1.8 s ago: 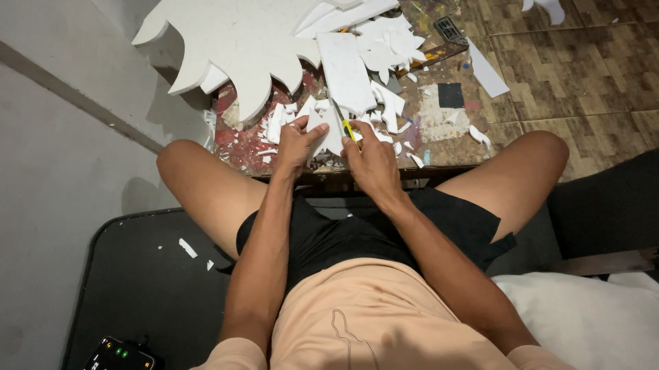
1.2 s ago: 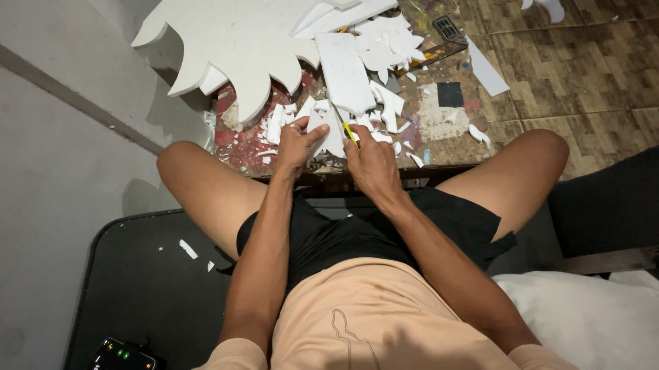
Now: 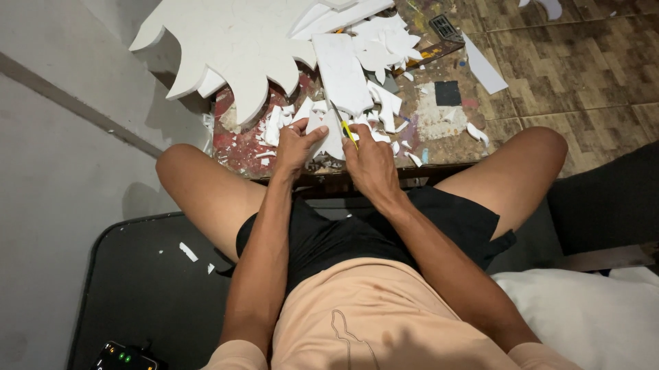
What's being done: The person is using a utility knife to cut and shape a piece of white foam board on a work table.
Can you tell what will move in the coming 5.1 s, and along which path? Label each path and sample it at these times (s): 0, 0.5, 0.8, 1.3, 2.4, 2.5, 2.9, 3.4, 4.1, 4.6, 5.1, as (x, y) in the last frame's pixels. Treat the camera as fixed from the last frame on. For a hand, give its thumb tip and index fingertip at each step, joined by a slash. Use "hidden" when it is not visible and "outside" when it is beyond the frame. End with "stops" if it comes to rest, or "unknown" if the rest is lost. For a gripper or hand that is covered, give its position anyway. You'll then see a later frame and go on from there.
yellow utility knife: (347, 131) (347, 129) (348, 129) (351, 121) (361, 122) (371, 122) (352, 119) (357, 121) (351, 119) (336, 125) (336, 124)
right hand: (348, 142)/(348, 131) (349, 140)/(350, 132) (351, 141)/(351, 132) (363, 124)/(357, 127) (375, 124)/(377, 137) (390, 122)/(390, 132) (359, 128)/(356, 129) (366, 122)/(370, 134) (354, 139)/(355, 128) (339, 139)/(338, 129) (337, 139)/(335, 129)

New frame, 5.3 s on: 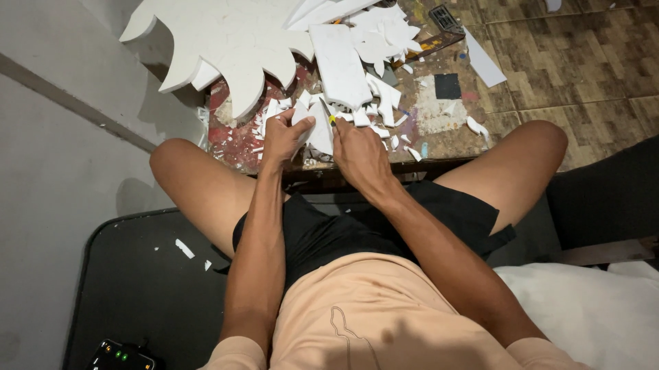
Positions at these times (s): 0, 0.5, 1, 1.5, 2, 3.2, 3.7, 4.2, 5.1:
right hand: (333, 134)/(331, 125) (331, 132)/(330, 125) (335, 132)/(334, 135) (336, 136)/(334, 140) (342, 139)/(341, 144) (347, 138)/(348, 145) (347, 142)/(348, 151) (342, 140)/(343, 150) (341, 140)/(336, 139)

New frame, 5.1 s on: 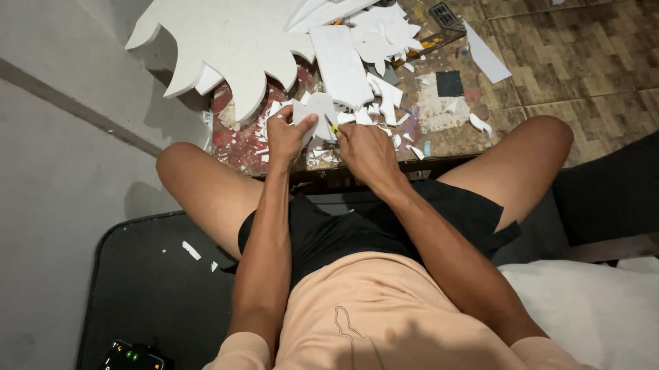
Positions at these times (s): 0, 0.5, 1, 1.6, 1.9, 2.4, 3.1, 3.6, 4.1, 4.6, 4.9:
yellow utility knife: (335, 127) (333, 128) (331, 131) (330, 128) (332, 128) (372, 103) (383, 98) (381, 112) (376, 116) stops
small leaf-shaped white foam piece: (316, 115) (315, 111) (314, 109) (314, 106) (313, 104) (320, 93) (347, 120) (333, 115) (336, 116) stops
left hand: (316, 114)/(305, 106) (314, 112)/(304, 106) (313, 110)/(302, 106) (315, 110)/(304, 105) (312, 112)/(301, 107) (318, 98)/(320, 106) (335, 115)/(333, 113) (318, 115)/(315, 108) (322, 118)/(319, 110) stops
right hand: (342, 139)/(337, 138) (340, 138)/(332, 136) (338, 139)/(331, 135) (337, 135)/(333, 135) (340, 137)/(335, 139) (349, 108)/(364, 112) (362, 114)/(377, 101) (367, 126)/(376, 118) (358, 128)/(372, 119) stops

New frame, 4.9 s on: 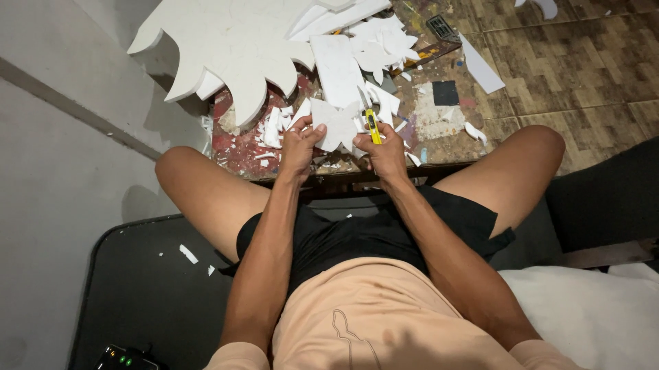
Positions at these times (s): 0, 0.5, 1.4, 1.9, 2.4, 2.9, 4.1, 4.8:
yellow utility knife: (372, 124) (372, 125) (389, 112) (359, 117) (328, 128) (327, 130) stops
small leaf-shaped white foam piece: (336, 124) (335, 124) (341, 116) (305, 104) (301, 101) (302, 103) stops
left hand: (322, 126)/(319, 119) (320, 126)/(316, 119) (318, 112)/(302, 101) (306, 119)/(294, 109) (292, 115)/(277, 100) (298, 116)/(281, 97) stops
right hand: (354, 139)/(368, 128) (354, 138)/(369, 128) (372, 119)/(376, 119) (355, 123)/(354, 125) (338, 146)/(330, 128) (337, 149)/(327, 130) (337, 150)/(325, 132) (334, 150)/(329, 138)

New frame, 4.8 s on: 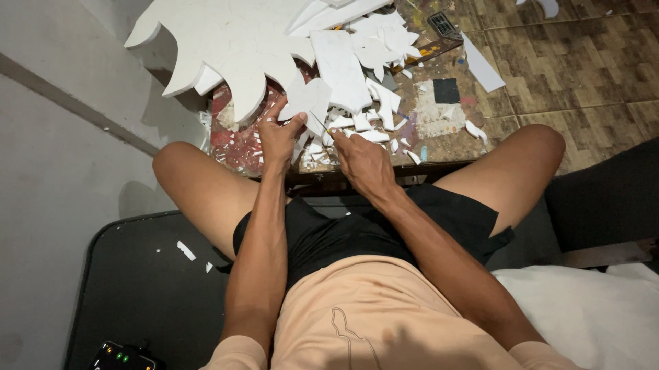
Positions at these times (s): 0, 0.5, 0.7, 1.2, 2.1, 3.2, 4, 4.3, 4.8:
small leaf-shaped white foam piece: (307, 101) (309, 101) (310, 104) (316, 106) (318, 108) (318, 102) (312, 93) (310, 91) (307, 90)
left hand: (302, 113)/(286, 93) (303, 114)/(287, 92) (304, 115)/(289, 94) (308, 118)/(295, 97) (312, 120)/(300, 97) (309, 114)/(295, 95) (307, 108)/(287, 91) stops
right hand: (336, 147)/(331, 135) (342, 146)/(335, 135) (343, 143)/(336, 137) (346, 148)/(338, 142) (347, 144)/(341, 147) (341, 145)/(339, 151) (331, 145)/(332, 146) (331, 146)/(331, 147) (328, 144)/(328, 142)

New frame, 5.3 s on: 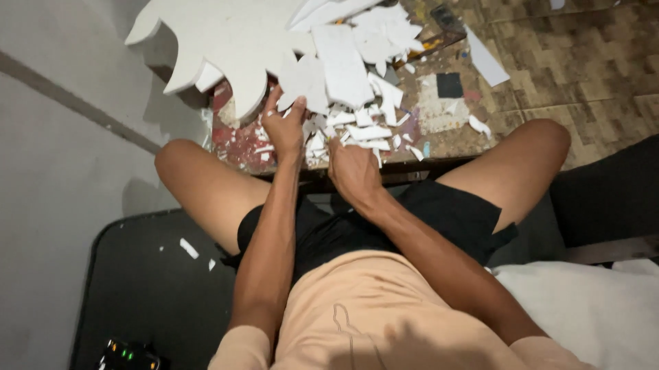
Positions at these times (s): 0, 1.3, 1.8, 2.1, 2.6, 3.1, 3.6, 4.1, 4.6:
yellow utility knife: (328, 141) (357, 117) (361, 119) (353, 122) (356, 121) (364, 116) (377, 108) (372, 109) (383, 79)
small leaf-shaped white foam piece: (304, 83) (334, 115) (337, 118) (325, 123) (330, 120) (336, 123) (344, 114) (341, 122) (322, 104)
left hand: (298, 97)/(278, 84) (295, 94)/(297, 86) (322, 111)/(320, 103) (292, 103)/(298, 104) (283, 95)/(286, 97) (321, 118)/(315, 108) (287, 103)/(287, 100) (316, 114)/(312, 104) (322, 126)/(315, 121)
right hand: (330, 148)/(335, 154) (338, 126)/(347, 126) (339, 128)/(349, 129) (334, 134)/(344, 132) (337, 134)/(347, 133) (344, 128)/(353, 125) (357, 117)/(365, 115) (351, 118)/(359, 116) (376, 86)/(370, 93)

